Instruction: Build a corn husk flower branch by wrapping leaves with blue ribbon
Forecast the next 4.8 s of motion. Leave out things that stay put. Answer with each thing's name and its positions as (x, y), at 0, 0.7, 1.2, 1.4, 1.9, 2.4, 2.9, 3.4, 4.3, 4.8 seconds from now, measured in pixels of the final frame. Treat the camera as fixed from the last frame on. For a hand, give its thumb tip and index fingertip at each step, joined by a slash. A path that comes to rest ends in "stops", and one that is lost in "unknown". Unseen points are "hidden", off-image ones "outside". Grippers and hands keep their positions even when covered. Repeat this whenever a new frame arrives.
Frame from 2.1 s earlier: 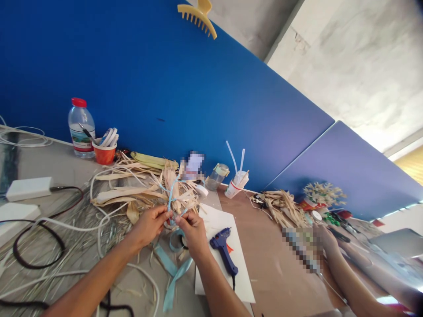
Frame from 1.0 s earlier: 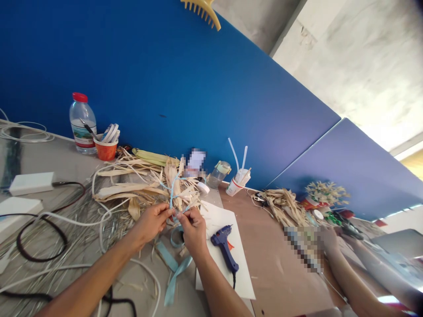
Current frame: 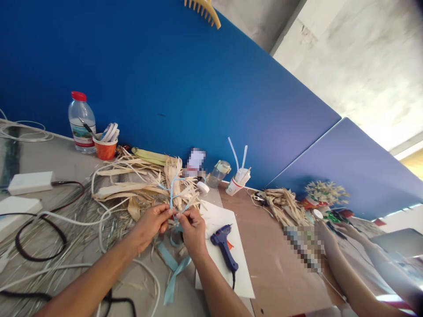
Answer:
corn husk flower branch: (172, 189) (172, 186) (168, 185) (166, 185) (167, 185) (167, 186) (164, 186) stops
dark blue hot glue gun: (223, 242) (223, 242) (223, 242) (223, 242) (223, 240) (233, 234) (196, 228) (192, 231) (188, 234) (180, 241)
left hand: (178, 209)/(175, 217) (178, 211)/(176, 216) (173, 208)/(172, 211) (172, 207)/(170, 210) (172, 207)/(170, 210) (172, 208)/(170, 211) (169, 207)/(166, 211) stops

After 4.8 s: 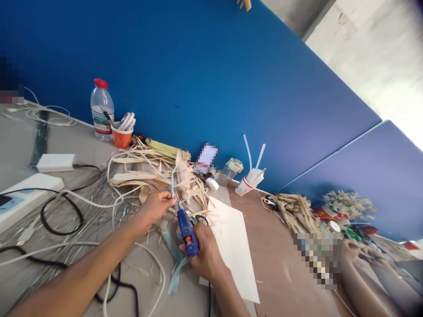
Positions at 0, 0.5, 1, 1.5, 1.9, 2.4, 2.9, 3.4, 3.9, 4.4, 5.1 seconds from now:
corn husk flower branch: (173, 180) (175, 178) (177, 177) (175, 176) (175, 175) (175, 176) (177, 176) (176, 175) (176, 176) (179, 177) (190, 186)
dark blue hot glue gun: (188, 234) (191, 235) (190, 232) (191, 232) (194, 230) (198, 231) (195, 231) (197, 231) (200, 231) (230, 228) (230, 220)
right hand: (186, 243)/(189, 242) (186, 247)/(192, 245) (185, 245)/(192, 246) (185, 246)/(191, 245) (188, 244)/(194, 244) (189, 243)/(194, 243) (188, 244)/(192, 244) (189, 244)/(194, 246) (192, 243)/(195, 243) (226, 236)/(228, 234) (220, 221)/(209, 216)

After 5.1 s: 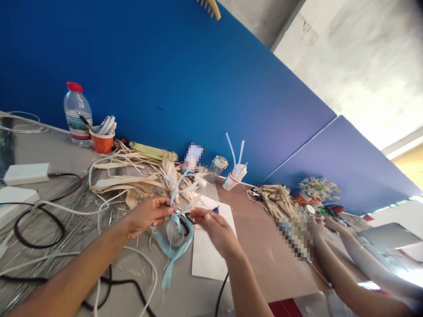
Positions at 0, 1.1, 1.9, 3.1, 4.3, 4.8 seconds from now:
corn husk flower branch: (177, 186) (186, 195) (178, 192) (160, 172) (167, 178) (171, 185)
light blue ribbon: (174, 254) (178, 237) (185, 241) (187, 239) (185, 257) (185, 260)
left hand: (177, 210)/(175, 211) (178, 223)/(175, 226) (166, 215)/(164, 220) (170, 195)/(166, 198) (174, 200)/(171, 204) (173, 206)/(172, 210)
right hand: (207, 215)/(198, 213) (201, 221)/(190, 218) (199, 220)/(191, 214) (205, 216)/(204, 206) (173, 213)/(175, 212) (175, 215)/(172, 214)

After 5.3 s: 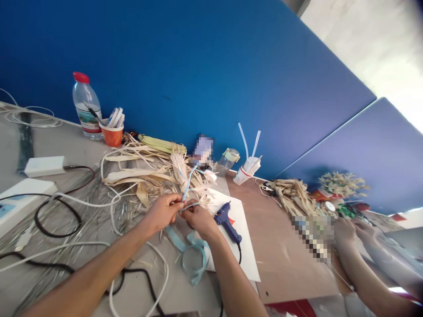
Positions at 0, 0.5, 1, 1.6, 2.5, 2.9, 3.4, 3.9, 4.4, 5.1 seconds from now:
corn husk flower branch: (189, 180) (192, 184) (186, 179) (182, 177) (193, 170) (197, 174) (191, 174) (194, 177) (195, 174) (184, 161)
light blue ribbon: (197, 255) (197, 258) (196, 259) (195, 261) (197, 266) (198, 266) (200, 263) (199, 263) (199, 262) (193, 234)
left hand: (186, 204)/(185, 209) (190, 208)/(188, 211) (186, 202)/(184, 201) (185, 199)/(185, 199) (188, 199)/(186, 199) (191, 199)/(188, 196) (187, 196)/(186, 196) (183, 197)/(180, 195) (188, 197)/(189, 193) (185, 193)/(180, 192)
right hand: (182, 213)/(182, 212) (182, 219)/(186, 218) (178, 217)/(184, 214) (178, 214)/(184, 210) (188, 206)/(185, 209) (188, 205)/(184, 208) (184, 206)/(184, 209) (183, 207)/(184, 209) (188, 203)/(190, 207) (193, 200)/(184, 198)

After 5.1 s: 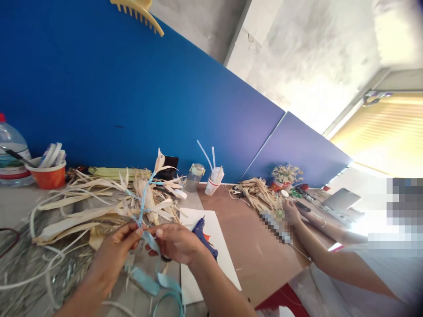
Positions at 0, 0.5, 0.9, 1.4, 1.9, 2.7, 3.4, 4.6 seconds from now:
corn husk flower branch: (145, 192) (138, 189) (135, 187) (134, 188) (136, 188) (130, 188) stops
light blue ribbon: (162, 273) (152, 256) (150, 247) (148, 249) (149, 249) (150, 251) (150, 252) (154, 257)
left hand: (148, 228)/(144, 228) (137, 222)/(133, 221) (134, 219)/(131, 222) stops
right hand: (158, 233)/(150, 233) (176, 174)/(178, 174) (159, 169)/(180, 167) (160, 170)/(179, 168) (159, 169)/(175, 166) unknown

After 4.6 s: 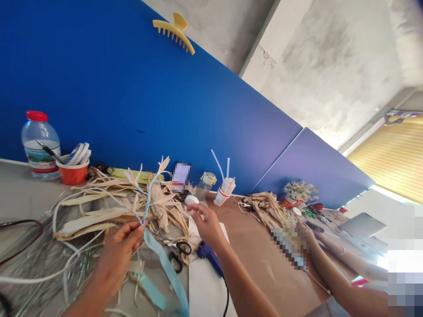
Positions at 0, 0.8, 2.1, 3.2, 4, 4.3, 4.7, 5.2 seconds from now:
corn husk flower branch: (149, 194) (172, 205) (169, 209) (179, 203) (187, 192) (183, 187) (170, 181) (161, 181)
light blue ribbon: (168, 267) outside outside outside outside outside outside outside
left hand: (149, 225)/(146, 225) (163, 239)/(161, 238) (164, 235)/(162, 240) (165, 236)/(167, 233) (167, 244)/(168, 234) (167, 245)/(167, 231) (167, 237)/(164, 226) (169, 225)/(164, 222)
right hand: (191, 212)/(186, 207) (161, 244)/(161, 246) (166, 243)/(165, 251) (172, 235)/(172, 243) (188, 233)/(186, 237) (181, 235)/(179, 241) (176, 233)/(171, 239) (173, 231)/(167, 234)

